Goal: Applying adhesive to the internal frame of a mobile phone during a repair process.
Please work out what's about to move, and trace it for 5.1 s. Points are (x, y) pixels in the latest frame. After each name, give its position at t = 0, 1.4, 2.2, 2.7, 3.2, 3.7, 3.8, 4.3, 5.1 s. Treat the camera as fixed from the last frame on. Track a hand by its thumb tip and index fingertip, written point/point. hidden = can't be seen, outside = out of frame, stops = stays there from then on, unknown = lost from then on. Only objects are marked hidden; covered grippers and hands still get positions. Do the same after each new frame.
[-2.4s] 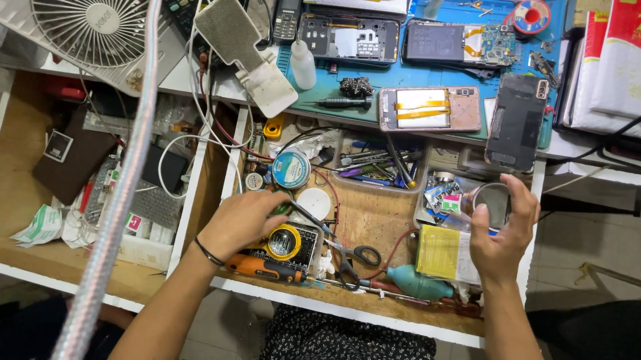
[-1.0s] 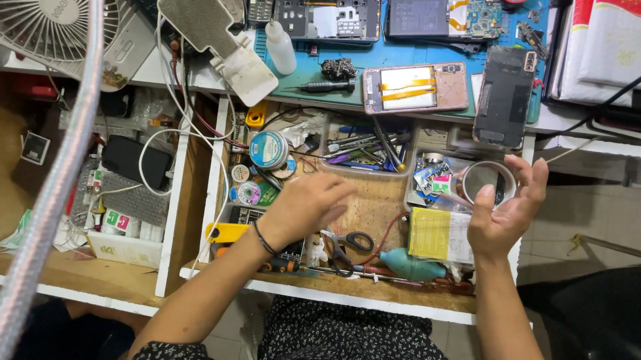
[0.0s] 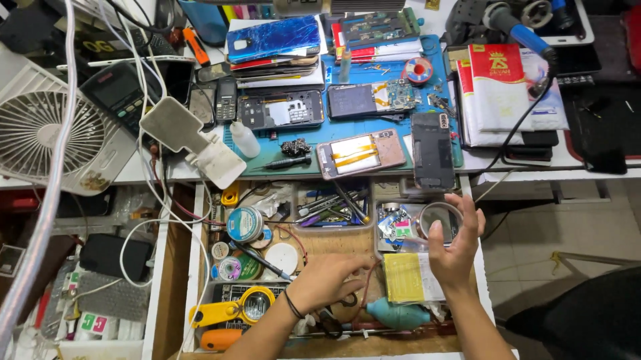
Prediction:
yellow magnifying glass: (235, 310) (235, 310) (235, 310) (235, 310) (235, 310) (235, 310) (235, 310) (235, 310) (249, 299)
left hand: (365, 284)/(371, 268) (345, 248)/(346, 231) (345, 248)/(346, 231) (330, 231)/(332, 218) (298, 196)/(292, 169) (363, 261)/(370, 242) (381, 274)/(390, 252) (326, 257)/(331, 233) (262, 319)/(255, 298)
right hand: (438, 225)/(465, 196) (434, 229)/(458, 204) (434, 229)/(456, 203) (434, 229)/(459, 205) (435, 231)/(461, 205) (446, 227)/(479, 203) (448, 226)/(481, 203) (461, 231)/(499, 207) (449, 228)/(479, 206)

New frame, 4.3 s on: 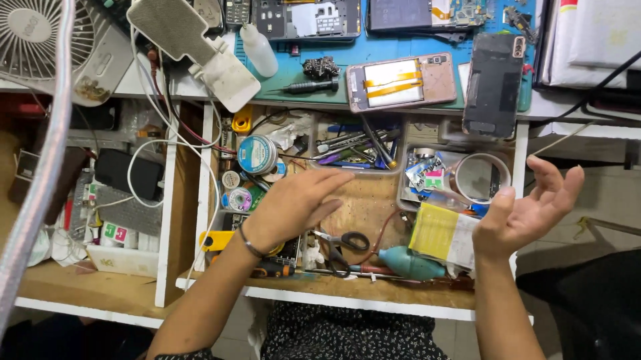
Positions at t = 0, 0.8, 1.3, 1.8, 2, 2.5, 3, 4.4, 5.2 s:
grey B-7000 glue tube: hidden hidden hidden hidden hidden hidden hidden (310, 263) (355, 181)
small white glue cap: hidden hidden hidden hidden hidden hidden hidden (344, 269) (397, 188)
yellow magnifying glass: (222, 241) (258, 236) (248, 242) (250, 244) (253, 240) (254, 236) (254, 229) (233, 226) (245, 260)
orange and black screwdriver: (260, 270) (260, 270) (260, 270) (249, 257) (253, 256) (253, 260) (246, 243) (223, 242) (233, 285)
clear plastic case of screwdriver bits: (272, 252) (272, 252) (272, 252) (261, 237) (265, 238) (269, 239) (256, 243) (241, 243) (245, 285)
left hand: (344, 203)/(352, 177) (271, 253)/(265, 233) (242, 278)/(252, 227) (243, 268)/(262, 224) (243, 260)/(261, 224) (245, 267)/(262, 222) (240, 255)/(260, 215) (223, 260)/(240, 231) (322, 232)/(318, 172)
right hand: (511, 193)/(578, 171) (497, 188)/(550, 166) (493, 188)/(545, 166) (491, 188)/(542, 165) (489, 191)/(539, 166) (490, 190)/(540, 166) (486, 189)/(532, 164) (325, 281)/(313, 250) (372, 200)/(355, 170)

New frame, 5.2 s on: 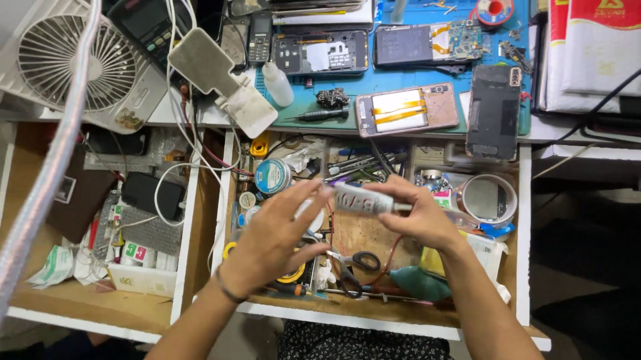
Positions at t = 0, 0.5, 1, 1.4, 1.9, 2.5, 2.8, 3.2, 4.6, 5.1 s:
grey B-7000 glue tube: (363, 201) (399, 190) (374, 227) (360, 230) (382, 262) (378, 245) (353, 231) (356, 228) (376, 204) (380, 202)
small white glue cap: (403, 207) (414, 155) hidden hidden hidden hidden hidden hidden hidden (293, 105)
left hand: (332, 249)/(328, 192) (384, 193)/(376, 150) (364, 217)/(352, 220) (356, 212)/(353, 208) (363, 262)/(344, 252) (352, 232)/(358, 234) (345, 225)/(319, 236) (339, 223)/(333, 218) (300, 106)/(293, 101) (395, 237)/(374, 167)
right hand: (379, 219)/(362, 190) (411, 179)/(389, 167) (365, 234)/(350, 228) (361, 237)/(350, 238) (387, 265)/(369, 278) (375, 256)/(358, 253) (346, 242)/(336, 220) (345, 245)/(335, 217) (364, 214)/(358, 186) (394, 207)/(377, 181)

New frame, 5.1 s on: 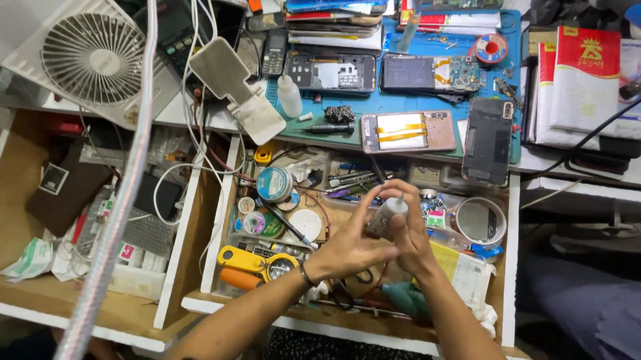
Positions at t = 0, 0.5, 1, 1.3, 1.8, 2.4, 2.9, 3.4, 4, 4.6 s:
grey B-7000 glue tube: (387, 215) (412, 218) (409, 218) (399, 219) (411, 215) (428, 210) (392, 215) (337, 180) (347, 187) (312, 175)
pink phone frame with orange ribbon cables: (408, 132) (408, 132) (408, 132) (408, 132) (408, 132) (408, 132) (408, 132) (412, 131) (419, 139) (420, 165)
dark metal wool clump: (339, 114) (339, 114) (355, 107) hidden hidden hidden (527, 45) stops
left hand: (400, 249)/(383, 181) (334, 113)/(355, 97) (339, 101)/(353, 100) (415, 76)/(430, 77) (524, 26)/(533, 20) (547, 46)/(537, 39) (393, 233)/(399, 210) (345, 193)/(345, 188) (357, 205)/(357, 193) (335, 186)/(329, 169)
right hand: (401, 220)/(384, 195) (427, 228)/(408, 196) (416, 230)/(402, 199) (398, 231)/(390, 201) (402, 212)/(399, 185) (444, 205)/(421, 191) (418, 220)/(407, 171) (409, 147)/(396, 153) (419, 149)/(416, 157) (429, 179)/(427, 167)

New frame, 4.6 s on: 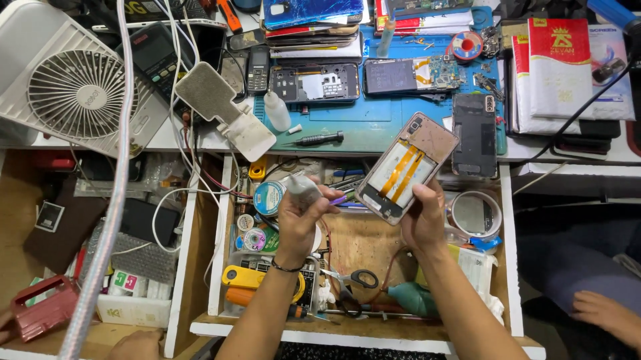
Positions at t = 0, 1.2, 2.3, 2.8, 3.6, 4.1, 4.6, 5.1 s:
grey B-7000 glue tube: (303, 190) (324, 181) (296, 166) (301, 159) (383, 175) (384, 170) stops
pink phone frame with orange ribbon cables: (407, 168) (398, 191) (395, 198) (389, 191) (401, 182) (399, 183) stops
left hand: (327, 198)/(319, 181) (343, 191)/(342, 181) (273, 156)/(298, 152) (296, 153)/(313, 138) (409, 171)/(410, 157) (409, 169)/(413, 154) (407, 164)/(410, 151) (404, 162)/(407, 151)
right hand: (416, 180)/(414, 169) (408, 187)/(397, 161) (409, 183)/(393, 167) (408, 189)/(397, 168) (399, 200)/(397, 182) (395, 198)/(395, 178) stops

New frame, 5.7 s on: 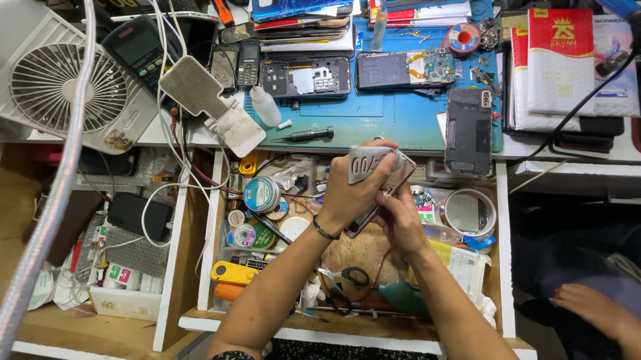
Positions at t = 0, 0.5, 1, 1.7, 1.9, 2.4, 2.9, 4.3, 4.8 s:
grey B-7000 glue tube: (372, 163) (369, 162) (368, 162) (362, 157) (360, 156) (355, 153) (350, 151) (337, 147) (358, 92)
pink phone frame with orange ribbon cables: (384, 184) (382, 184) (381, 186) (377, 187) (376, 187) (373, 188) (369, 190) (367, 192) (367, 214)
left hand: (390, 159)/(395, 148) (388, 158)/(393, 147) (386, 156)/(393, 144) (382, 152)/(387, 143) (380, 151)/(386, 143) (372, 146)/(378, 138) (365, 146)/(372, 137) (357, 140)/(364, 130) (381, 97)/(382, 56)
right hand: (384, 195)/(383, 174) (384, 196)/(383, 173) (384, 196)/(385, 171) (384, 195)/(381, 174) (385, 196)/(383, 173) (384, 196)/(383, 170) (383, 198)/(381, 172) (385, 200)/(379, 172) (384, 207)/(368, 187)

